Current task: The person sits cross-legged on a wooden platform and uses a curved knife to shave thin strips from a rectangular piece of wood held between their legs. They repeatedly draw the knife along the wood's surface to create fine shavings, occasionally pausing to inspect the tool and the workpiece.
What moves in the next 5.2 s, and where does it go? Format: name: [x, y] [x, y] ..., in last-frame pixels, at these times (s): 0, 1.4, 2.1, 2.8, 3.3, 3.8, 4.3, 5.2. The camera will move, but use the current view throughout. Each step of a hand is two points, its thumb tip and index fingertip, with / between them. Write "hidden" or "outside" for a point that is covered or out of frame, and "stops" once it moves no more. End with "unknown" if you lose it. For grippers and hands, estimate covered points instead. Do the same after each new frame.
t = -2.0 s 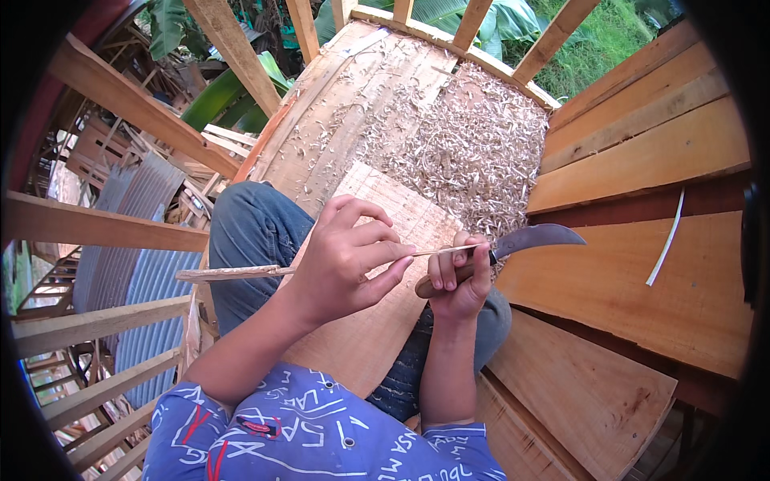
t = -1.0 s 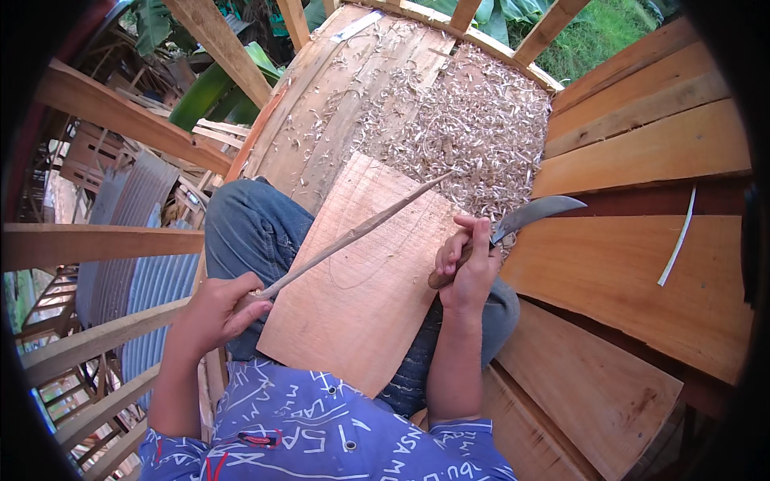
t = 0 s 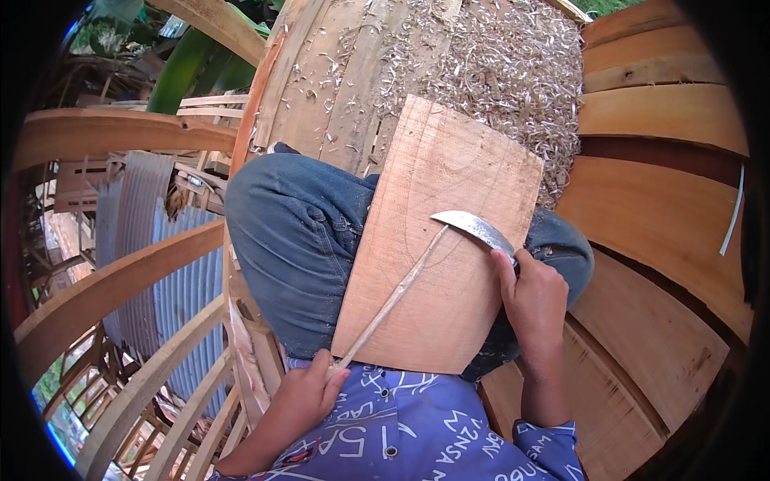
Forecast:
curved knife with wooden handle: [496, 242] [504, 246] [479, 278] [517, 275] [490, 299] [462, 300] [464, 291] [473, 278]
thin pointed wooden stick: [390, 303] [394, 307] [391, 309] [383, 312] [381, 320] [377, 310] [381, 307] [389, 306]
left hand: [347, 372]/[327, 369] [343, 374]/[322, 370] [342, 375]/[324, 371] [333, 377]/[321, 371] [325, 378]/[316, 361] [333, 380]/[314, 371] [335, 382]/[315, 370] [340, 383]/[320, 370]
right hand: [485, 263]/[510, 279] [504, 262]/[524, 280] [485, 277]/[512, 292] [509, 285]/[518, 301] [471, 308]/[499, 323] [446, 307]/[481, 310] [452, 297]/[488, 313] [479, 275]/[508, 299]

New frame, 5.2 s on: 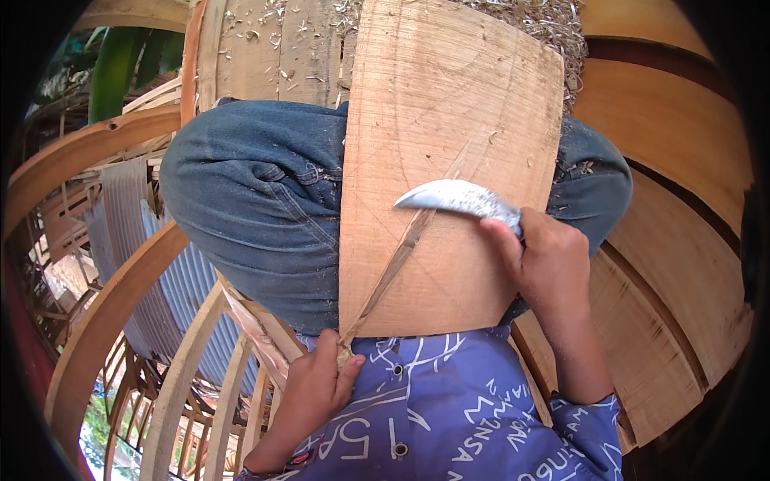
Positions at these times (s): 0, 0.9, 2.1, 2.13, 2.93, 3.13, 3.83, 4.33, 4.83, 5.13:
curved knife with wooden handle: [497, 210] [494, 221] [566, 164] [586, 155] [538, 174] [513, 190] [499, 221] [505, 201] [480, 242] [481, 246]
right hand: [505, 207]/[542, 231] [485, 225]/[530, 248] [560, 183]/[579, 224] [574, 176]/[588, 220] [499, 214]/[539, 237] [501, 209]/[538, 235] [480, 241]/[527, 257] [490, 218]/[534, 244] [471, 244]/[520, 260] [488, 232]/[530, 249]

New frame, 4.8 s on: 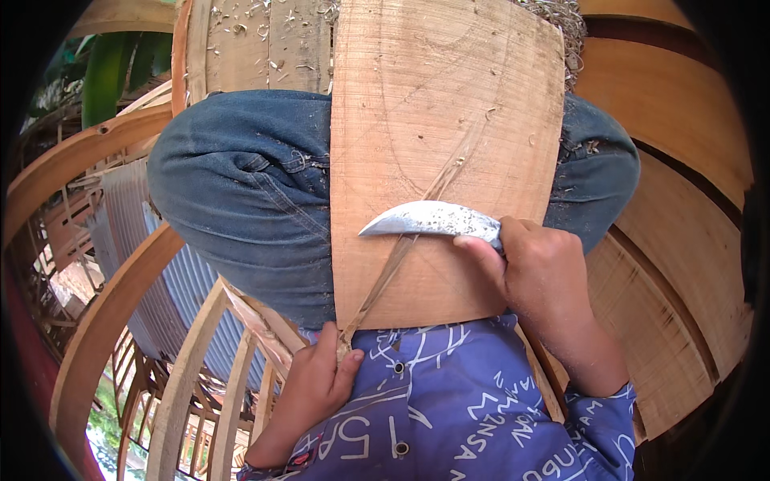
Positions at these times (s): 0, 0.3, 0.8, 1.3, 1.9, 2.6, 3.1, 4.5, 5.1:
curved knife with wooden handle: [479, 226] [480, 230] [549, 172] [483, 220] [478, 204] [495, 188] [488, 197] [493, 208] [531, 175]
thin pointed wooden stick: [401, 249] [399, 251] [388, 258] [375, 253] [385, 251] [394, 248] [398, 255] [391, 251] [402, 260]
left hand: [361, 350]/[341, 340] [361, 349]/[342, 340] [327, 339]/[351, 351] [318, 335]/[343, 358] [323, 335]/[340, 363] [329, 333]/[344, 361] [332, 333]/[347, 360] [328, 343]/[338, 361] [331, 340]/[338, 361]
right hand: [469, 228]/[522, 243] [486, 214]/[532, 232] [547, 183]/[569, 222] [467, 236]/[513, 254] [458, 221]/[512, 239] [470, 215]/[523, 237] [469, 216]/[523, 234] [487, 222]/[516, 242] [520, 198]/[551, 228]

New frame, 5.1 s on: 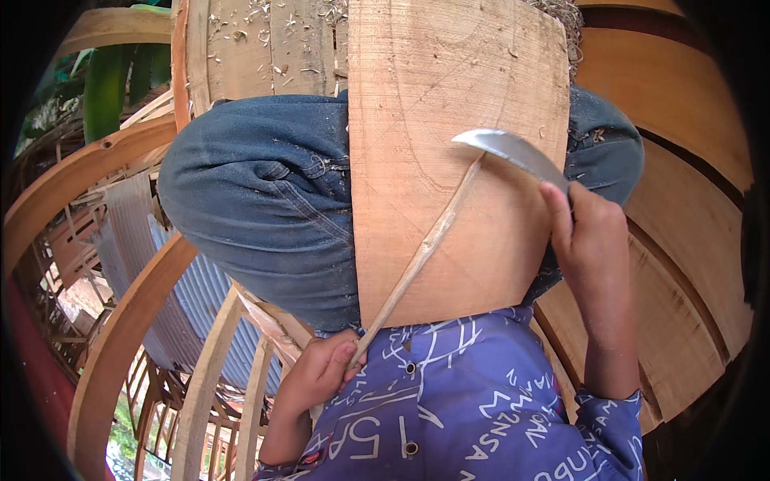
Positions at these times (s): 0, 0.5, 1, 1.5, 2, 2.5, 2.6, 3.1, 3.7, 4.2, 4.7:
curved knife with wooden handle: [544, 170] [595, 145] [563, 167] [511, 208] [569, 173] [519, 205] [511, 217] [509, 206] [511, 211] [518, 209] [527, 193]
thin pointed wooden stick: [419, 259] [425, 262] [427, 263] [426, 262] [380, 246] [372, 261] [375, 259] [381, 262] [379, 264] [380, 260] [384, 256]
left hand: [351, 341]/[359, 362] [349, 337]/[356, 358] [348, 338]/[354, 361] [348, 339]/[353, 361] [324, 339]/[333, 352] [328, 338]/[315, 335] [328, 339]/[314, 335] [322, 353]/[301, 356] [325, 355]/[306, 355] stops
right hand: [534, 193]/[565, 221] [587, 165]/[603, 206] [553, 184]/[576, 219] [518, 209]/[549, 238] [565, 187]/[571, 220] [508, 223]/[546, 243] [497, 234]/[540, 248] [496, 225]/[543, 237] [498, 228]/[545, 241] [508, 221]/[550, 241] [521, 204]/[560, 229]

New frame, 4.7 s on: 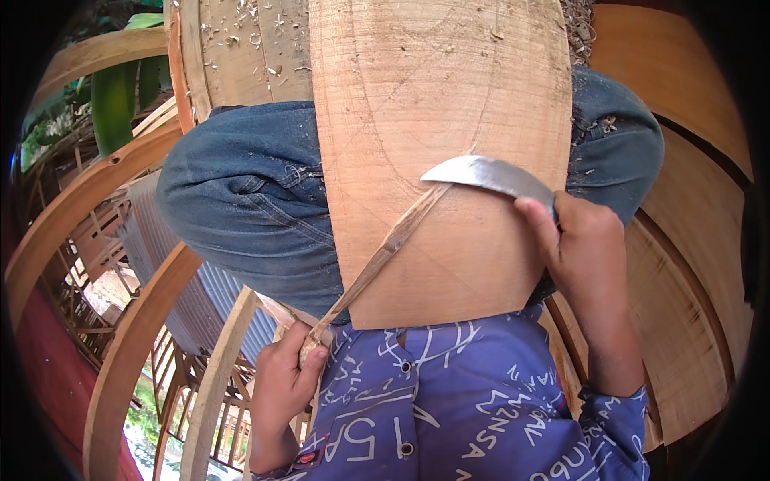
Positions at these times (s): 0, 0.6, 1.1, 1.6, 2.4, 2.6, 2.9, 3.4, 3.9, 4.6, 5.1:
curved knife with wooden handle: [529, 189] [533, 195] [516, 196] [539, 188] [562, 178] [541, 193] [497, 186] [469, 189] [465, 180] [536, 70] [452, 157]
thin pointed wooden stick: [385, 251] [383, 255] [381, 252] [385, 252] [374, 227] [357, 203] [361, 206] [368, 207] [372, 204] [377, 196] [373, 192]
left hand: [325, 347]/[311, 346] [323, 344]/[308, 345] [328, 347]/[310, 347] [329, 344]/[309, 345] [333, 324]/[309, 332] [328, 312]/[313, 313] [331, 304]/[316, 306] [337, 297]/[326, 301] [340, 294]/[329, 298] stops
right hand: [520, 202]/[566, 228] [520, 213]/[564, 236] [510, 203]/[557, 228] [529, 201]/[562, 223] [556, 199]/[574, 226] [536, 212]/[561, 237] [478, 213]/[532, 230] [443, 211]/[512, 220] [437, 203]/[512, 209] [510, 105]/[568, 148] [426, 186]/[505, 179]

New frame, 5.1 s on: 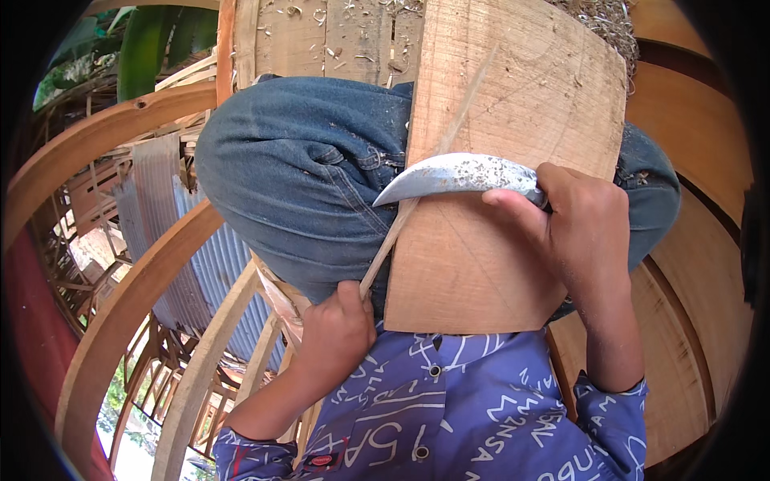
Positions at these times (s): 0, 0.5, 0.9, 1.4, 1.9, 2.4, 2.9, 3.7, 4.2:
curved knife with wooden handle: [514, 179] [514, 163] [525, 152] [552, 121] [535, 177] [587, 136] [565, 144] hidden hidden
thin pointed wooden stick: [414, 196] [419, 186] [415, 183] [421, 198] [425, 186] [423, 175] [420, 178] [557, 305] [609, 355]
left hand: [364, 298]/[353, 298] [369, 295]/[356, 294] [367, 295]/[355, 293] [366, 292]/[347, 287] [371, 293]/[360, 276] [366, 291]/[359, 280] [362, 285]/[359, 284] [405, 353]/[361, 355] [435, 387]/[382, 385]
right hand: [487, 201]/[555, 209] [491, 183]/[556, 207] [521, 151]/[575, 182] [518, 154]/[574, 182] [509, 197]/[566, 219] [564, 156]/[591, 197] [566, 151]/[582, 194] [701, 300]/[688, 271] [704, 365]/[718, 328]

